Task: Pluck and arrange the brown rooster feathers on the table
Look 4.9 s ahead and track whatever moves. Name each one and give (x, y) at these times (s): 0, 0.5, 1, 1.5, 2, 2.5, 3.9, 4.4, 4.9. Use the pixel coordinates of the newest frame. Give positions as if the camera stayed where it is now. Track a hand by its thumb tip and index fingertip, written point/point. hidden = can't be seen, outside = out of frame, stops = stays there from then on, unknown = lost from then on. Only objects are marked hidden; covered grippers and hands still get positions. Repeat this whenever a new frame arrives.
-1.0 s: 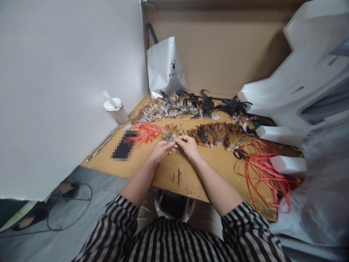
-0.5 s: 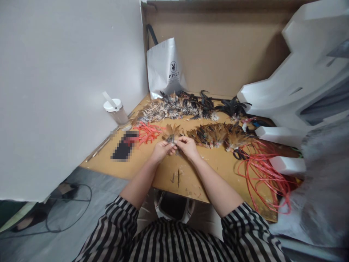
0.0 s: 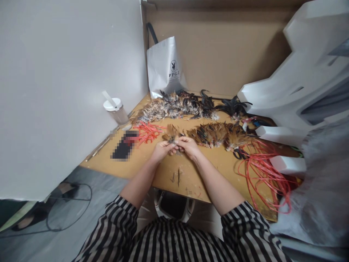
fan-shaped bunch of brown rooster feathers: (171, 135) (163, 131) (164, 132) (166, 132) (169, 135) stops
left hand: (175, 145)/(176, 148) (169, 140)/(171, 141) (170, 140)/(172, 141) (171, 142)/(173, 142) (173, 143)/(175, 144) (173, 144)/(175, 143) (174, 146)/(175, 146) (174, 144)/(174, 145) (175, 145)/(176, 148)
right hand: (175, 141)/(176, 143) (183, 144)/(184, 145) (183, 150)/(183, 151) (183, 141)/(186, 141) (177, 142)/(180, 142) (176, 141)/(177, 139) stops

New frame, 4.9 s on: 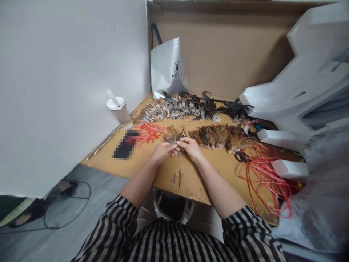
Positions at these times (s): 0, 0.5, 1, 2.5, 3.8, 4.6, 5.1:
fan-shaped bunch of brown rooster feathers: (173, 135) (164, 132) (164, 131) (170, 134) (173, 135) (167, 132) (161, 131)
left hand: (177, 146)/(178, 149) (172, 140)/(172, 141) (171, 140)/(172, 140) (173, 143)/(176, 143) (177, 146)/(178, 148) (173, 141)/(174, 144) (168, 138)/(170, 140)
right hand: (178, 142)/(179, 143) (179, 150)/(181, 152) (182, 152)/(182, 153) (180, 141)/(180, 141) (176, 142)/(179, 143) (180, 139)/(180, 140) (177, 148)/(177, 148)

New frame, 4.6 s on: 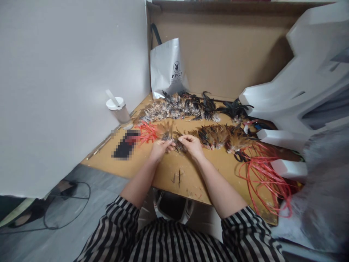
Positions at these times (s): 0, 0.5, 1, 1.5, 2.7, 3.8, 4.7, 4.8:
fan-shaped bunch of brown rooster feathers: (166, 132) (161, 131) (162, 130) (171, 135) (172, 136) (169, 135) (156, 130) (155, 130)
left hand: (172, 141)/(174, 144) (168, 138)/(169, 140) (168, 139)/(170, 138) (176, 146)/(178, 145) (176, 146)/(177, 148) (174, 144)/(177, 144) (163, 137)/(165, 136) (162, 136)/(164, 135)
right hand: (180, 139)/(180, 140) (177, 148)/(177, 148) (180, 140)/(180, 141) (177, 140)/(178, 141) (177, 141)/(181, 144) (175, 146)/(176, 145) (181, 141)/(180, 141) (181, 141)/(179, 142)

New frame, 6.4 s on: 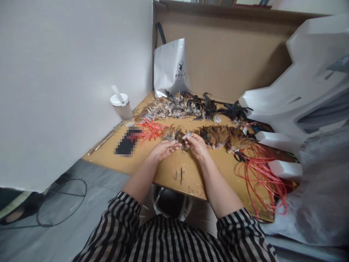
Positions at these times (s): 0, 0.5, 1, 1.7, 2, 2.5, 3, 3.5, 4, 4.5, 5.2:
fan-shaped bunch of brown rooster feathers: (171, 135) (173, 134) (174, 135) (173, 134) (173, 134) (174, 135) (174, 134) (176, 133) (167, 130) stops
left hand: (176, 143)/(178, 143) (177, 143)/(179, 143) (178, 144)/(180, 144) (178, 144)/(179, 144) (177, 143)/(180, 143) (179, 144)/(180, 144) (178, 144)/(179, 146) (179, 144)/(180, 147) (173, 137)/(174, 138) stops
right hand: (187, 137)/(188, 139) (181, 142)/(184, 144) (180, 141)/(182, 143) (182, 143)/(183, 144) (182, 141)/(185, 144) (181, 140)/(183, 143) (180, 139)/(181, 141) (180, 140)/(182, 142) (187, 138)/(187, 139) (182, 149)/(182, 149) (183, 143)/(182, 144)

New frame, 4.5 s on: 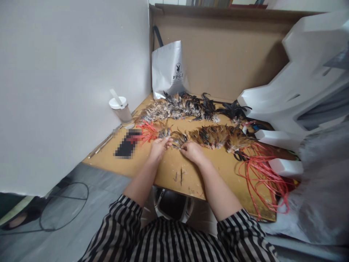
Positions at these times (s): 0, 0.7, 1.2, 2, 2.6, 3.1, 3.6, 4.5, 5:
fan-shaped bunch of brown rooster feathers: (164, 130) (164, 131) (172, 136) (172, 135) (175, 136) stops
left hand: (170, 138)/(171, 138) (170, 137)/(172, 138) (177, 145)/(179, 144) (176, 144)/(178, 143) (179, 146)/(180, 148) stops
right hand: (182, 150)/(182, 149) (182, 144)/(182, 145) stops

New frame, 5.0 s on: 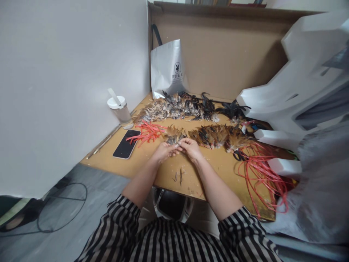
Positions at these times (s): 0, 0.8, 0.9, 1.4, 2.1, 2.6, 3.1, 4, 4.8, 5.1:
fan-shaped bunch of brown rooster feathers: (174, 135) (176, 137) (176, 137) (177, 137) (177, 137) (177, 137) (176, 135) (163, 129) (165, 130) (168, 132)
left hand: (179, 146)/(180, 148) (181, 150)/(180, 153) (180, 150)/(180, 154) (180, 150)/(180, 151) (181, 152)/(181, 154) (180, 151)/(181, 154) (179, 146)/(180, 148) (170, 138)/(171, 138) (171, 139)/(172, 139) (174, 141)/(175, 141)
right hand: (179, 142)/(180, 143) (176, 147)/(181, 148) (176, 147)/(180, 148) (177, 146)/(182, 150) (177, 147)/(182, 151) (177, 147)/(181, 151) (179, 143)/(181, 144) (186, 141)/(186, 142) (184, 143)/(184, 145) (180, 146)/(180, 147)

